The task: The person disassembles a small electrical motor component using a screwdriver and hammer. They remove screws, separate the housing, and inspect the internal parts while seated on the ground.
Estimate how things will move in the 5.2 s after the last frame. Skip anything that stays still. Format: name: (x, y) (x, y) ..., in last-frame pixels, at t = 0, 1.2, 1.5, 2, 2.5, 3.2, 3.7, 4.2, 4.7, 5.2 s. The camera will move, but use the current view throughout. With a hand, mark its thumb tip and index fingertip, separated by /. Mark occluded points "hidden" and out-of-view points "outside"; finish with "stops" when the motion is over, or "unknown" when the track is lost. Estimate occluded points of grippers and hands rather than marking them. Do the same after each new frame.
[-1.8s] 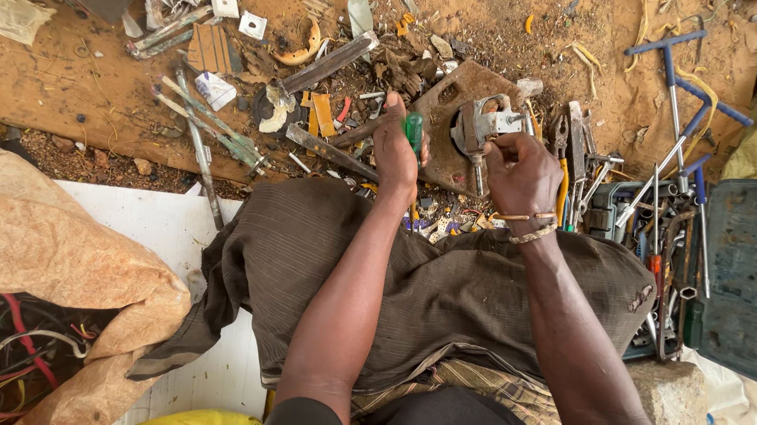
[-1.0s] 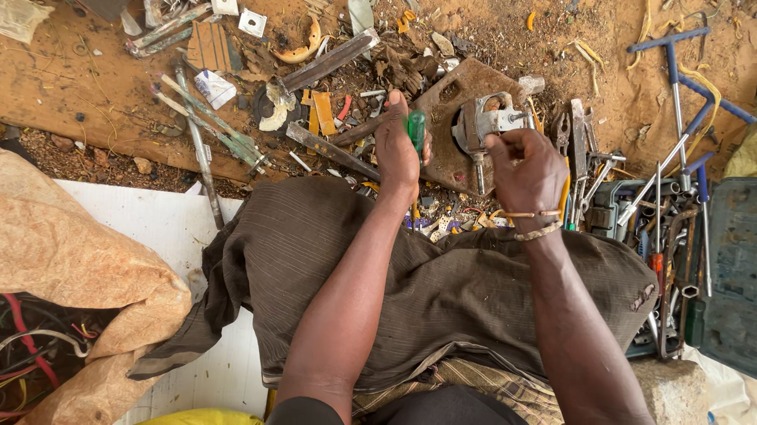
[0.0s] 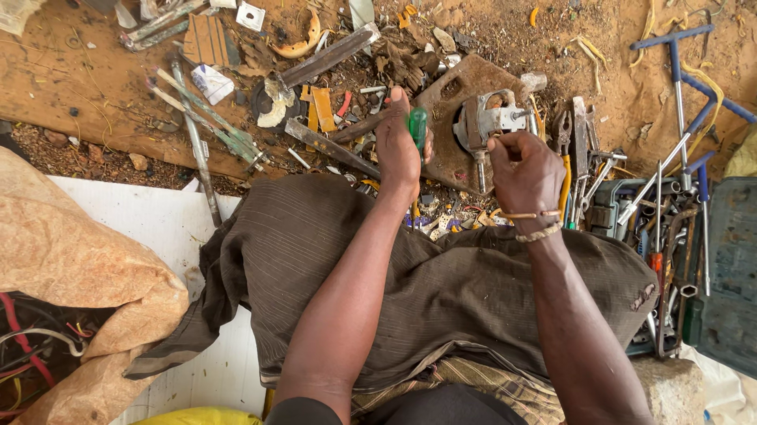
green-handled screwdriver: (419, 148) (420, 147) (420, 147) (420, 148) (420, 148) (558, 164) (598, 155) (586, 154) (587, 153) (581, 153)
motor body with copper windings: (472, 124) (472, 124) (472, 124) (472, 124) (472, 124) (483, 123) (482, 125) (481, 126) (490, 129) (490, 134)
left hand: (395, 98)/(419, 131) (395, 96)/(420, 133) (395, 95)/(420, 132) (395, 95)/(420, 131) (395, 96)/(422, 136) (491, 159)/(478, 146) (494, 146)/(480, 141) (491, 143)/(479, 141) (498, 133)/(487, 129) (486, 118)/(479, 116)
right hand: (494, 142)/(499, 149) (499, 144)/(507, 152) (497, 143)/(502, 146) (497, 146)/(502, 144) (506, 142)/(506, 145) (539, 189)/(536, 175) (583, 166)/(576, 159) (574, 164)/(567, 158) (576, 166)/(567, 159) (569, 165)/(561, 159)

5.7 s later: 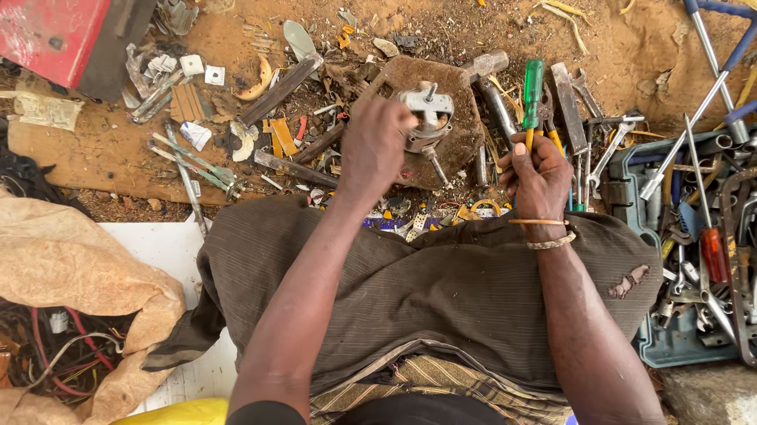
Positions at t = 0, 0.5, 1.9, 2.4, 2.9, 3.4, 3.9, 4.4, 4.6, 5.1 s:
silver motor housing cover: (427, 104) (427, 105) (405, 107) (406, 107) (409, 110) (413, 105) (411, 104) (412, 104) (403, 107) (406, 107)
left hand: (412, 120)/(406, 113) (414, 115)/(404, 116) (400, 136)/(402, 128) (405, 138)/(405, 129) (409, 141)/(407, 133) (411, 139)/(409, 136) (416, 142)/(406, 137) stops
right hand: (518, 145)/(513, 139) (512, 145)/(508, 140) (404, 109)/(417, 113) (411, 114)/(405, 108) (412, 113)/(402, 104) (413, 118)/(440, 125) (415, 116)/(430, 121) (415, 114)/(431, 122) (394, 118)/(402, 115) (414, 118)/(403, 115)

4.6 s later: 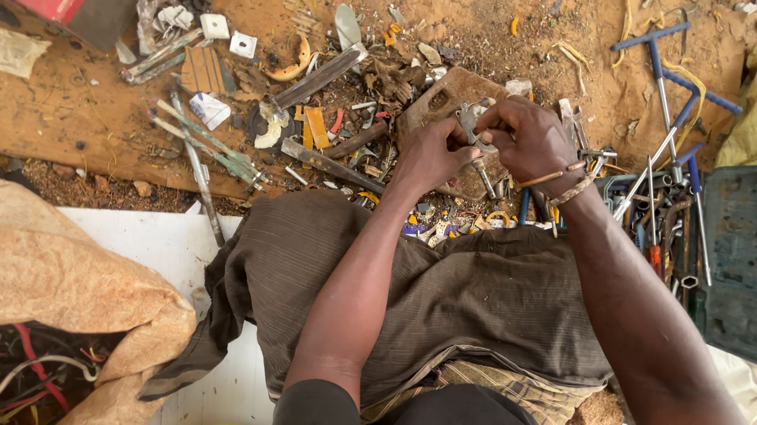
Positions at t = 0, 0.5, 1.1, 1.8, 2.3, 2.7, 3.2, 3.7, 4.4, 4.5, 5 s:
green-handled screwdriver: hidden hidden hidden hidden (544, 158) (544, 158) (544, 158) (544, 158) (522, 158) (520, 160) (568, 250)
silver motor housing cover: (473, 119) (474, 120) (477, 118) (473, 118) (489, 122) (489, 122) (484, 125) (504, 134) (417, 189) (410, 189) (425, 178)
motor body with copper windings: (477, 150) (477, 148) (478, 149) (478, 144) (480, 140) (480, 140) (472, 141) stops
left hand: (475, 156)/(460, 149) (474, 156)/(461, 151) (473, 155)/(460, 150) (478, 152)/(473, 140) (470, 138)/(457, 133) (496, 166)/(465, 107) (497, 148)/(472, 104) (516, 150)/(500, 91) (380, 169)/(416, 162) (370, 170)/(410, 164) (381, 154)/(430, 146)
right hand: (481, 130)/(484, 128) (493, 133)/(481, 128) (489, 125)/(499, 139) (479, 124)/(483, 111) outside/(456, 390) unknown

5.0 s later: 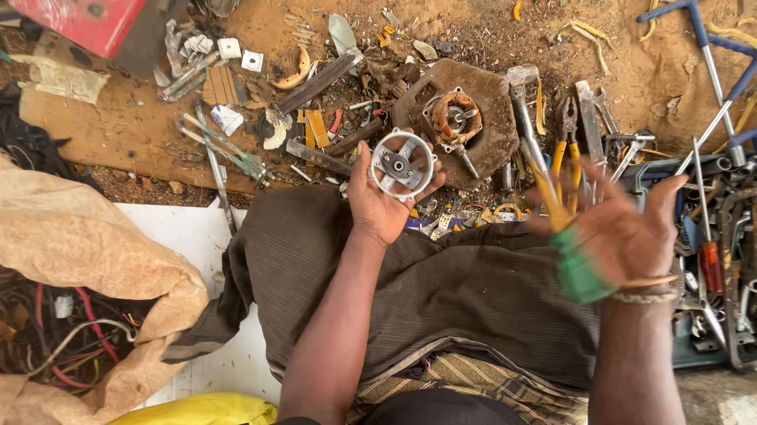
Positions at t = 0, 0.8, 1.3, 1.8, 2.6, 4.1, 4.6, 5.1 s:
green-handled screwdriver: (567, 238) (460, 344) (482, 244) (480, 245) (476, 234) (468, 166) (451, 150) (463, 145)
silver motor housing cover: (401, 165) (385, 161) (388, 163) (388, 168) (386, 169) (393, 168) stops
right hand: (589, 204)/(571, 179) (443, 358)/(423, 337) (489, 271)/(494, 239) (487, 264)/(488, 236) (486, 249)/(477, 227) (427, 172)/(436, 162) (411, 172)/(419, 149) (422, 164)/(427, 148)

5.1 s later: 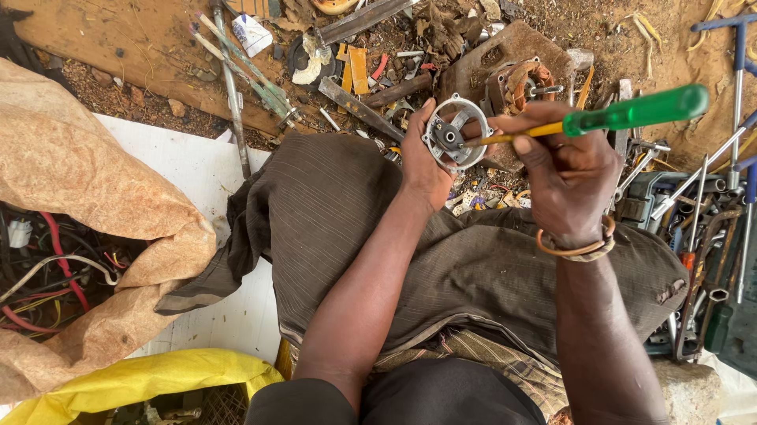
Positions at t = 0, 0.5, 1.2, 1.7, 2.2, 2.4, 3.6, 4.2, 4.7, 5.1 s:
green-handled screwdriver: (568, 125) (573, 133) (619, 135) (624, 144) (630, 186) (604, 193) (701, 296) outside (499, 272) (331, 333)
silver motor housing cover: (457, 133) (464, 138) (470, 140) (470, 138) (473, 141) (470, 137) (469, 155) (378, 231) (279, 329) outside
left hand: (428, 101)/(471, 106) (437, 104)/(473, 109) (445, 104)/(488, 116) (443, 104)/(489, 114) (442, 103)/(474, 107) (439, 103)/(473, 108) (435, 123)/(480, 131) (335, 202)/(388, 204) (225, 330)/(284, 275) outside
right hand: (516, 137)/(528, 121) (511, 149)/(531, 127) (549, 134)/(562, 128) (566, 139)/(575, 134) (557, 158)/(567, 158) (543, 163)/(554, 162) (627, 282)/(640, 275) (384, 419)/(383, 411) (488, 299)/(467, 293) (347, 364)/(333, 334)

